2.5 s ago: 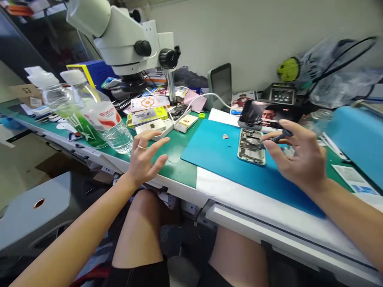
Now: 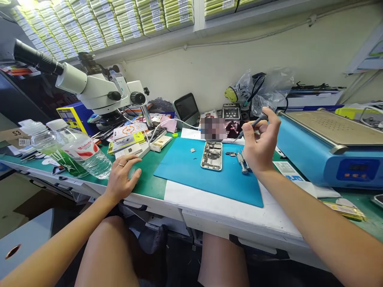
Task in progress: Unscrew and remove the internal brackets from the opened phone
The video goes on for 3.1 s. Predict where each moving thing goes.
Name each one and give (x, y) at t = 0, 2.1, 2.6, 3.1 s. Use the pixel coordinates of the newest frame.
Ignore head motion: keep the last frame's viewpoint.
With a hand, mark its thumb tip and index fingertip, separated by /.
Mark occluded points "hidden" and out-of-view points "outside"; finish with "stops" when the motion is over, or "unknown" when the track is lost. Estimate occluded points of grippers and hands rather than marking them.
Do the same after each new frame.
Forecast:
dark slim precision screwdriver: (254, 125) (230, 156) (205, 158) (195, 160)
left hand: (139, 167)/(142, 161) (188, 160)/(187, 160) (197, 159)/(200, 157) (193, 155)/(199, 150)
right hand: (244, 124)/(260, 108) (222, 158)/(217, 155) (212, 160)/(205, 157) (198, 172)/(202, 166)

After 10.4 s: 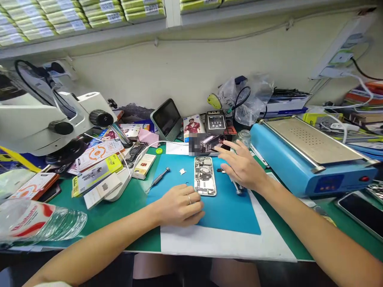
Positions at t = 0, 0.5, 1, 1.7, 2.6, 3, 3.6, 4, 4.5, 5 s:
small black phone component: (220, 170) (220, 170) (220, 170) (220, 170) (220, 170) (220, 170) (222, 170) (219, 169) (207, 189) (208, 189)
left hand: (204, 211)/(199, 211) (202, 202)/(201, 203) (204, 203)/(202, 204) (200, 202)/(197, 204) (197, 197)/(197, 198) (197, 200)/(201, 194) (201, 208)/(202, 201) (201, 210)/(204, 199) (201, 210)/(204, 187) (202, 210)/(207, 190)
right hand: (220, 165)/(214, 159) (214, 169)/(214, 157) (215, 166)/(216, 154) (212, 167)/(214, 160) (219, 162)/(223, 159) (223, 162)/(225, 168) (220, 172)/(219, 170) (217, 171)/(216, 169) (208, 189)/(208, 189) (205, 192)/(205, 192)

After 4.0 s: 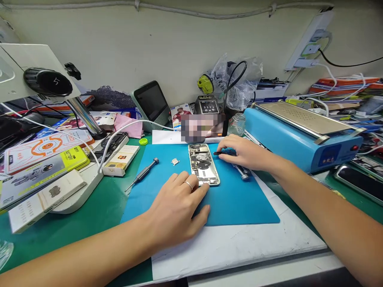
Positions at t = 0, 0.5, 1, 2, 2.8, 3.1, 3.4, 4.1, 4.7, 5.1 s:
small black phone component: (219, 154) (209, 177) (211, 177) (212, 176) (212, 179) (212, 179) (212, 179) (212, 179) hidden hidden
white desk drawer: (266, 271) (266, 271) (266, 271) (266, 271) (266, 271) (266, 271) (266, 271) (266, 271) (266, 271) (275, 264)
left hand: (207, 203)/(208, 190) (207, 203)/(206, 175) (208, 203)/(210, 179) (218, 210)/(216, 181) (218, 210)/(215, 181) (218, 210)/(214, 181) (218, 209)/(214, 181) (217, 209)/(214, 181) (217, 209)/(214, 182) (216, 207)/(213, 183)
right hand: (218, 155)/(216, 155) (212, 177)/(211, 177) (209, 180)/(208, 181) (209, 168)/(208, 173) (213, 142)/(214, 141) (214, 140)/(215, 137) (216, 138)/(216, 139) (229, 154)/(232, 159) (288, 282)/(271, 232) (291, 246)/(275, 234)

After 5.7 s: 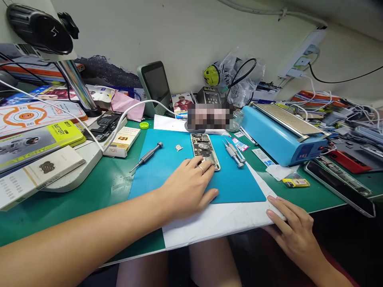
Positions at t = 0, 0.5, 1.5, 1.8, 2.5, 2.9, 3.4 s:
thick silver screwdriver: (237, 152) (237, 152) (237, 152) (241, 163) (268, 163) (236, 141) (222, 142)
right hand: (267, 212)/(262, 212) (260, 185)/(258, 178) (243, 169)/(234, 164) (238, 171)/(239, 172) (277, 156)/(263, 154) (240, 134)/(231, 137) (231, 139)/(225, 138)

